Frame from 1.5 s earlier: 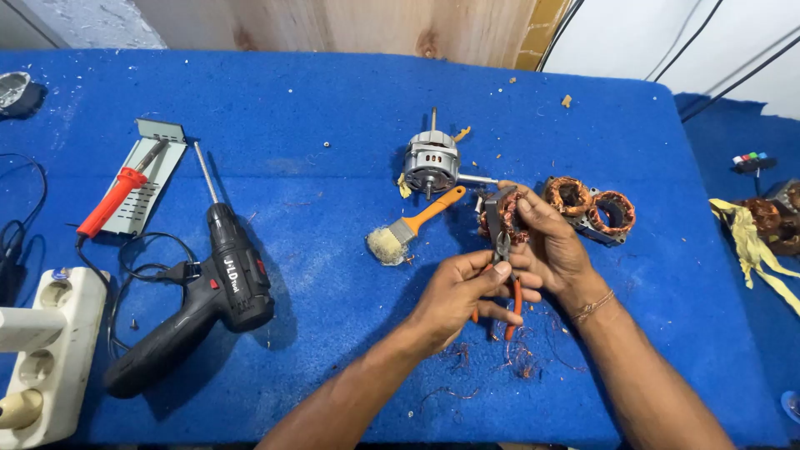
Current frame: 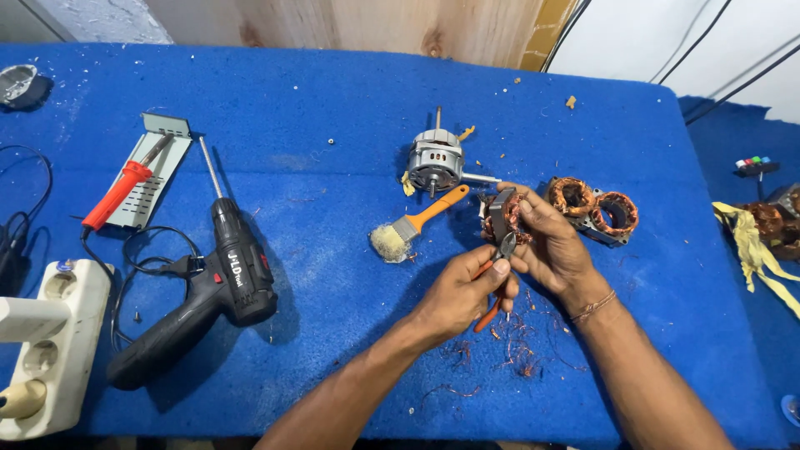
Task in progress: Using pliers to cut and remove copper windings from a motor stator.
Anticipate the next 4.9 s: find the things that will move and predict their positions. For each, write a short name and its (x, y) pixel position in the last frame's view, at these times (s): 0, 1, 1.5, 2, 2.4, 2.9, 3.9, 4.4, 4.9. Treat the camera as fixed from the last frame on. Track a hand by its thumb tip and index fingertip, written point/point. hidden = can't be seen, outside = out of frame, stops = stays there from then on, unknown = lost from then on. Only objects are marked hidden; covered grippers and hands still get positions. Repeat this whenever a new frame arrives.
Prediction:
orange-handled cutting pliers: (498, 278) (513, 284) (509, 277) (510, 278) (512, 281) (506, 276) stops
left hand: (510, 264)/(520, 266) (521, 276)/(544, 275) (514, 267)/(532, 260) (519, 268)/(535, 265) (521, 270)/(541, 268) (514, 266)/(534, 265) stops
right hand: (521, 204)/(499, 183) (521, 201)/(505, 182) (528, 201)/(513, 181) (530, 204)/(516, 185) (529, 201)/(519, 180) (523, 210)/(513, 188) (518, 211)/(504, 188) stops

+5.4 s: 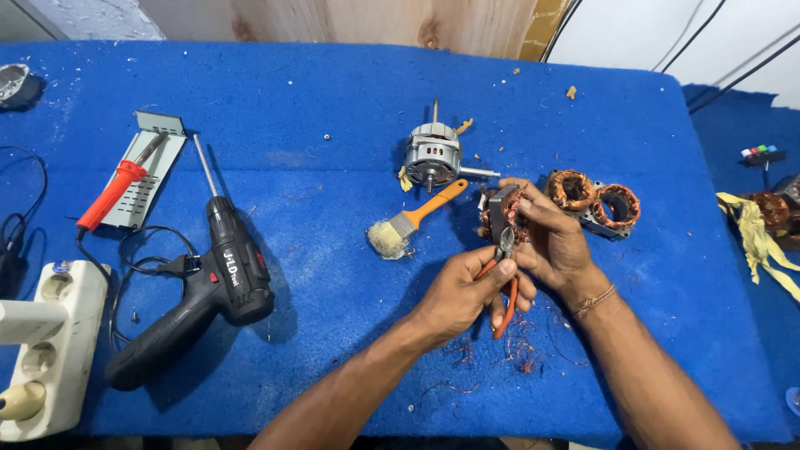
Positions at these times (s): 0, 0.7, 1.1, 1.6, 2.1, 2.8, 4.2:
orange-handled cutting pliers: (501, 274) (502, 281) (491, 277) (491, 274) (495, 279) (493, 275) (457, 248)
left hand: (515, 265)/(529, 267) (521, 273)/(529, 277) (517, 262)/(518, 274) (515, 267)/(516, 278) (513, 262)/(520, 279) (508, 257)/(515, 272) (499, 244)/(483, 241)

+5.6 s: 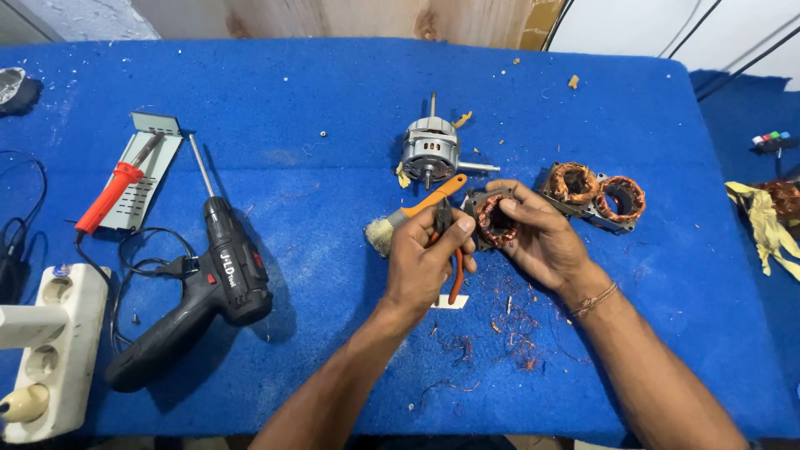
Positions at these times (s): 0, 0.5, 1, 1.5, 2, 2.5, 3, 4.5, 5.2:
orange-handled cutting pliers: (448, 245) (453, 245) (455, 245) (456, 248) (462, 249) (462, 241) (460, 250) (463, 258) (461, 261)
left hand: (471, 220)/(472, 222) (434, 199)/(474, 218) (469, 237)/(474, 221) (475, 232)/(475, 225) (482, 246)/(484, 227) (482, 240)/(485, 220) (471, 226)/(480, 230) (469, 217)/(486, 254) (471, 219)/(486, 256)

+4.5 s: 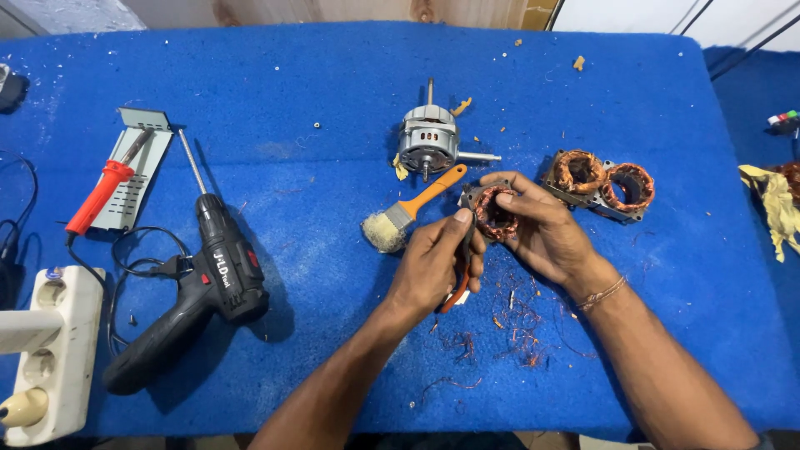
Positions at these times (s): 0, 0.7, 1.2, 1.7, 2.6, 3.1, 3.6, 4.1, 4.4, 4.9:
left hand: (468, 211)/(486, 249) (470, 214)/(486, 252) (483, 223)/(492, 261) stops

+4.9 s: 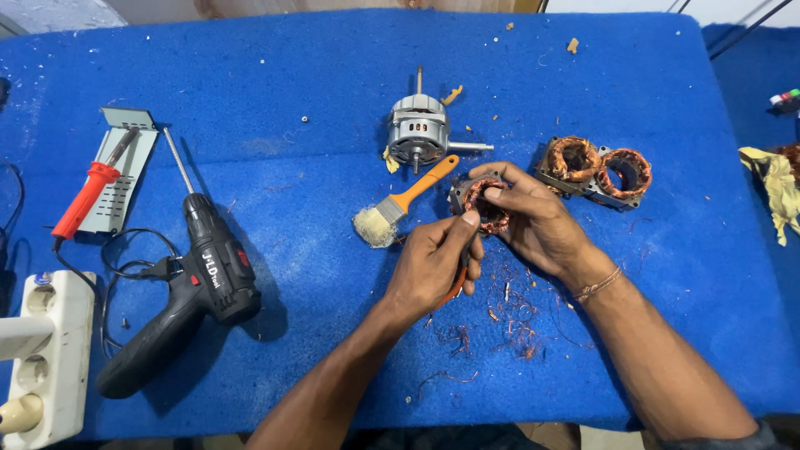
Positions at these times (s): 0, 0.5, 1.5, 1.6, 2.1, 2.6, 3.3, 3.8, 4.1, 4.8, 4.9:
orange-handled cutting pliers: (461, 259) (463, 259) (460, 261) (461, 262) (438, 274) (448, 248) (481, 253) (491, 268) stops
motor stator with dark copper windings: (482, 204) (481, 204) (484, 204) (484, 203) (483, 205) (486, 202) (505, 195) (497, 206) (493, 210) stops
left hand: (477, 214)/(485, 256) (476, 216)/(487, 257) (473, 213)/(485, 256) (473, 215)/(483, 259) (437, 209)/(432, 267) (458, 213)/(475, 223) (497, 256)/(523, 235) (504, 258)/(529, 255) (499, 256)/(525, 260) (497, 257)/(520, 266) (500, 264)/(524, 270)
right hand: (488, 191)/(470, 168) (488, 192)/(470, 169) (490, 188)/(471, 170) (492, 189)/(473, 170) (491, 190)/(470, 171) (497, 187)/(476, 169) (527, 158)/(491, 164) (513, 184)/(478, 172) (507, 193)/(474, 178) stops

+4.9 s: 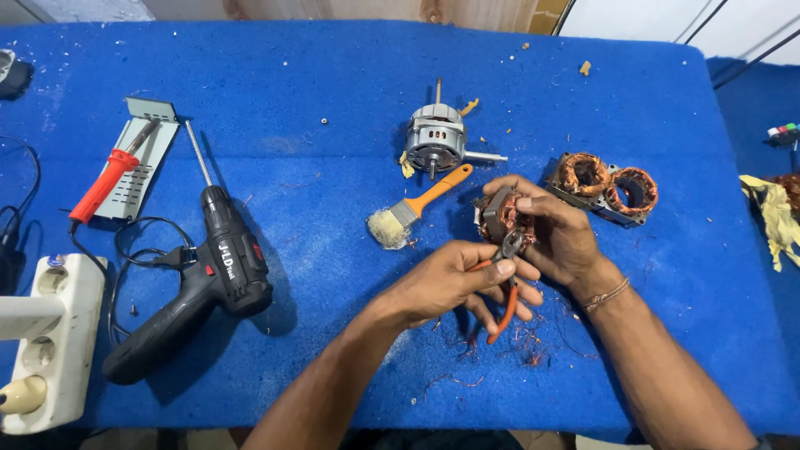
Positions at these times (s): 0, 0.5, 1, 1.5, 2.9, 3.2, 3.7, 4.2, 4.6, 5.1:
orange-handled cutting pliers: (500, 274) (497, 273) (493, 274) (489, 267) (489, 271) (467, 244) (462, 241) (458, 238) (464, 240) (509, 274)
motor stator with dark copper windings: (505, 216) (505, 216) (509, 216) (508, 216) (529, 216) (518, 224) (518, 231) (523, 232) (533, 226) (541, 224)
left hand: (515, 268)/(536, 276) (512, 266)/(536, 268) (508, 265)/(529, 274) (506, 254)/(523, 266) (513, 252)/(519, 279) (502, 232)/(499, 239) (497, 232)/(491, 231) (495, 233)/(488, 227) (493, 237)/(491, 241) (525, 272)/(551, 278)
right hand: (521, 205)/(486, 182) (523, 205)/(488, 183) (528, 207)/(497, 181) (528, 213)/(498, 186) (544, 200)/(503, 179) (535, 193)/(488, 182) (525, 200)/(483, 196) (529, 199)/(489, 200) (550, 201)/(511, 191) (560, 203)/(530, 188)

